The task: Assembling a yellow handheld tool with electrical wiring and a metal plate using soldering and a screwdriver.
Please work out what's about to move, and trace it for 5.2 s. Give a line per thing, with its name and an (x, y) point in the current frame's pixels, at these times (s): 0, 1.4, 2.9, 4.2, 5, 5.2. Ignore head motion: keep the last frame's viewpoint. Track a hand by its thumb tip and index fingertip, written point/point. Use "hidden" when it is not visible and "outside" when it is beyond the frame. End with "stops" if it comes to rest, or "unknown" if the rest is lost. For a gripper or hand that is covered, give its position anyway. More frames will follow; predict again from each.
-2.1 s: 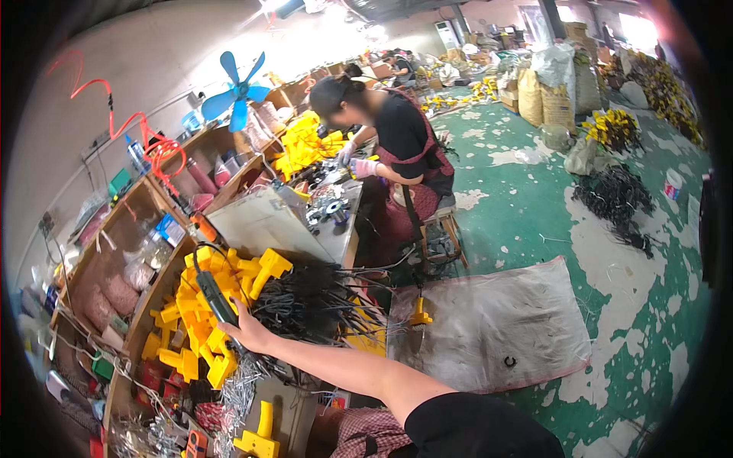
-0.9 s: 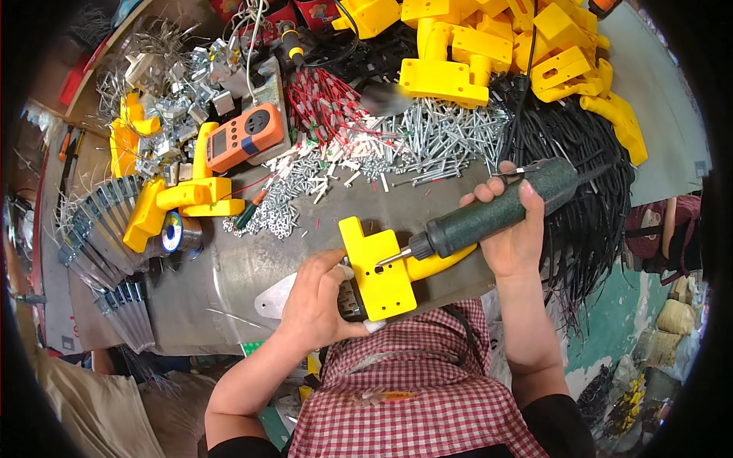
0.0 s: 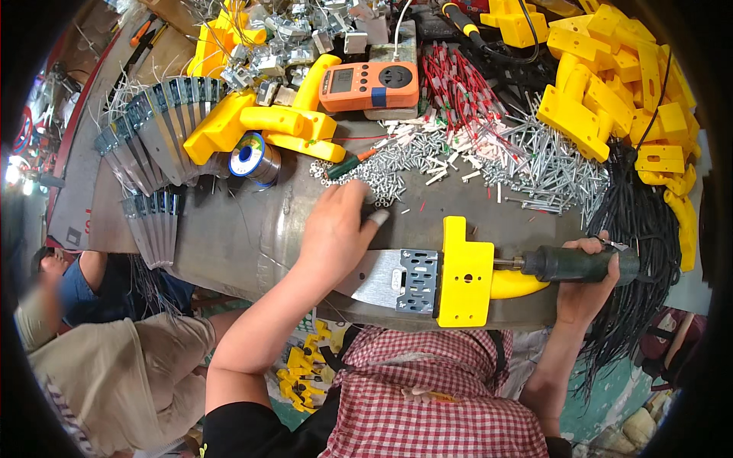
dark green electric screwdriver: (573, 264) (575, 267) (578, 311) (573, 317) (567, 315) (573, 317)
left hand: (375, 220)/(366, 203) (412, 266)/(411, 257) (428, 285)/(418, 235) (403, 313)/(402, 310) (409, 316)/(416, 307) (417, 316)/(423, 309)
right hand: (614, 257)/(604, 232) (622, 265)/(612, 238) (618, 312)/(615, 271) (614, 317)/(611, 284) stops

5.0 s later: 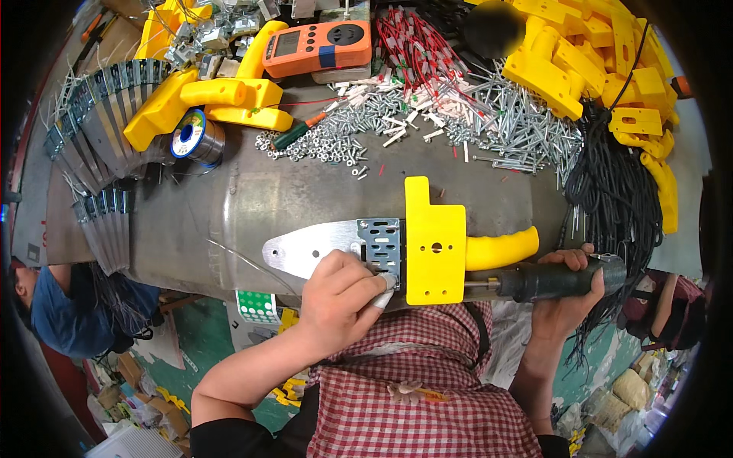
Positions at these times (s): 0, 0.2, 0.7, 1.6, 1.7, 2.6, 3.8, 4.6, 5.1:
dark green electric screwdriver: (554, 281) (560, 282) (615, 267) (620, 180) stops
yellow tool housing with metal plate: (429, 248) (437, 247) (422, 241) (422, 243) (422, 243) (433, 238) (436, 233) stops
left hand: (380, 296)/(388, 284) (390, 294)/(395, 286) (371, 288)/(372, 281) (283, 316)/(285, 305) (283, 316)/(286, 305) (337, 272)/(332, 231) (346, 84)/(336, 52) (366, 106)/(364, 86) (406, 135)/(395, 104)
right hand: (600, 272)/(591, 248) (603, 275)/(595, 250) (651, 255)/(635, 224) (286, 313)/(281, 299) (284, 314)/(279, 302) (450, 183)/(450, 176) (412, 122)/(421, 116) (487, 110)/(480, 104) (477, 109)/(489, 111)

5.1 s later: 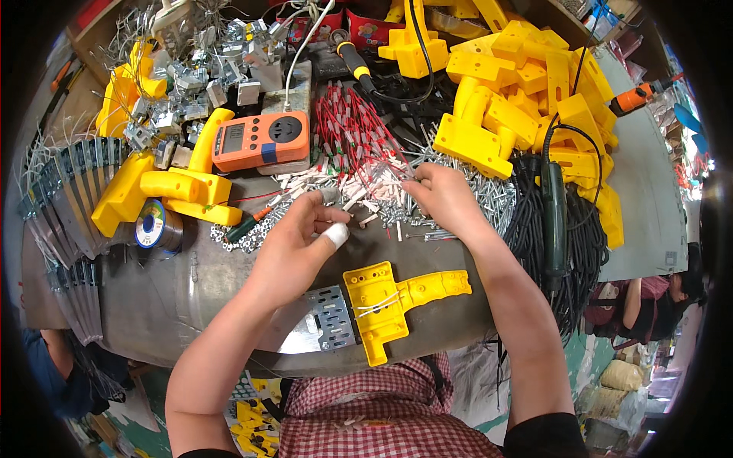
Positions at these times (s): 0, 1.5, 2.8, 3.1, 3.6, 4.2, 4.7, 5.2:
indicator light with red and black wires: (387, 175) (376, 226) (416, 269) (381, 281) (351, 286) (352, 255) stops
second indicator light with red and black wires: hidden (375, 229) (429, 245) (441, 284) (452, 258) (465, 227) (398, 285) (393, 290)
left hand: (338, 229)/(328, 195) (341, 222)/(345, 202) (373, 321)/(386, 301) (339, 313)/(341, 285) (343, 322)/(327, 276) (342, 320)/(319, 276) (342, 319)/(315, 272) (340, 321)/(313, 274)
right hand: (406, 184)/(418, 183) (392, 249)/(399, 227) (408, 268)/(404, 259) (387, 283)/(388, 271) (387, 286)/(386, 279) (435, 252)/(423, 250) (377, 286)/(375, 277) (375, 288)/(374, 276)

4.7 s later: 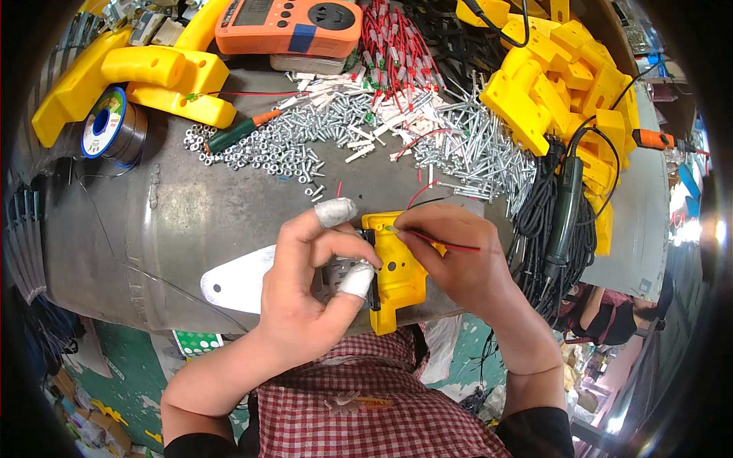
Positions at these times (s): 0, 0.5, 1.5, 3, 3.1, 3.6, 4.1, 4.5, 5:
yellow tool housing with metal plate: (395, 268) (390, 265) (399, 268) (405, 315) (408, 312) (407, 333) stops
indicator light with red and black wires: (417, 198) (417, 198) (417, 198) (371, 237) (366, 230) (378, 241) (380, 249) (408, 257) (404, 236)
second indicator light with red and black wires: (433, 239) (421, 243) hidden (358, 220) (351, 213) (377, 243) (407, 262) (430, 276) (422, 293)
left hand: (359, 273)/(337, 207) (357, 276)/(335, 209) (375, 271)/(363, 206) (356, 256)/(361, 230) (351, 244)/(355, 226) (365, 246)/(367, 229) (368, 249)/(373, 223) (363, 264)/(350, 195) (357, 265)/(326, 190)
right hand: (405, 236)/(405, 223) (396, 237)/(400, 222) (445, 250)/(450, 219) (441, 291)/(437, 276) (434, 279)/(436, 266) (391, 256)/(399, 248) (383, 261)/(393, 253) (394, 267)/(395, 255) (380, 278)/(383, 271)

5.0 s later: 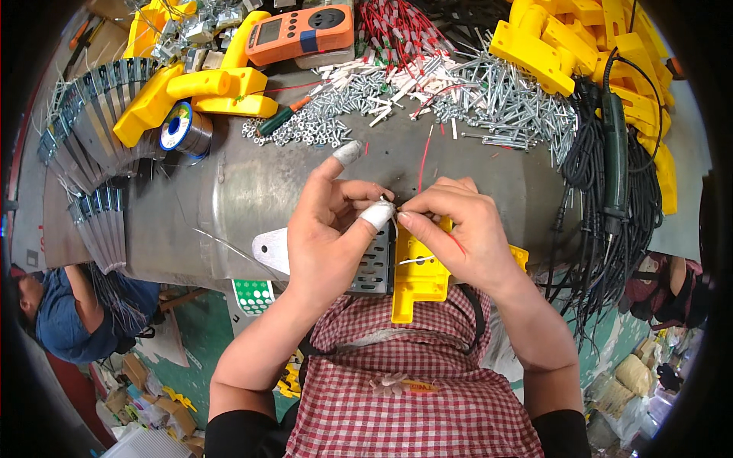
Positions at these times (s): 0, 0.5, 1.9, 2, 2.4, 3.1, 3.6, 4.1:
indicator light with red and black wires: (421, 179) (420, 174) (409, 158) (408, 156) (410, 156) (403, 145) (400, 146) (404, 154)
second indicator light with red and black wires: (451, 238) (411, 223) hidden hidden hidden hidden hidden hidden
left hand: (382, 210)/(350, 149) (384, 213)/(358, 159) (366, 214)/(360, 209) (366, 224)/(358, 215) (368, 224)/(358, 213) (357, 214)/(351, 196) (358, 199)/(357, 199) (395, 91)/(400, 79)
right hand: (405, 221)/(411, 217) (400, 221)/(409, 215) (392, 225)/(395, 223) (395, 220)/(401, 213) (389, 222)/(399, 221) (381, 212)/(387, 208) (391, 214)/(399, 212) (377, 225)/(388, 219)

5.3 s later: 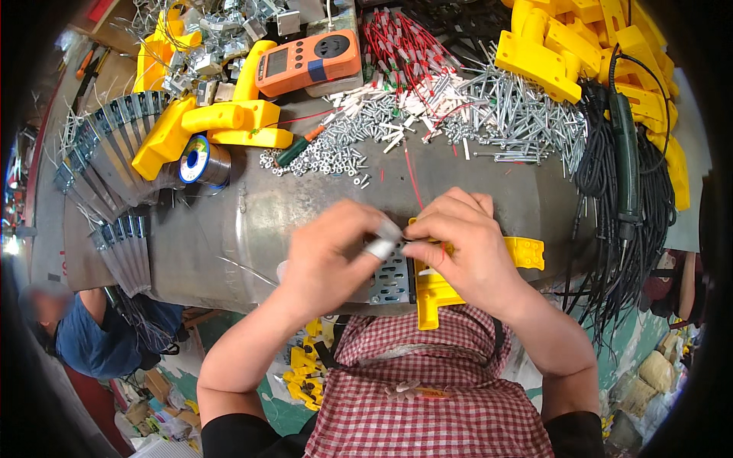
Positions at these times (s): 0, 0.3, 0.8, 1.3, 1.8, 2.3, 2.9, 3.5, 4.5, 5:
black power cord: hidden hidden (603, 165) (612, 154) (655, 178) (627, 165) (630, 161) (640, 162) (644, 159) (647, 154)
left hand: (381, 247)/(383, 230) (385, 254)/(387, 238) (345, 256)/(350, 244) (367, 281)/(311, 196) (477, 310)/(517, 286) (386, 155)/(381, 139) (382, 152)/(384, 129) (449, 205)/(456, 186) (445, 217)/(441, 198) (449, 217)/(442, 194)
right hand: (406, 249)/(415, 236) (407, 253)/(415, 240) (387, 266)/(390, 258) (604, 161)/(618, 141) (664, 179)/(678, 155) (474, 191)/(468, 189) (474, 191)/(470, 186) (484, 224)/(476, 204) (485, 213)/(500, 219) (483, 208)/(497, 214)

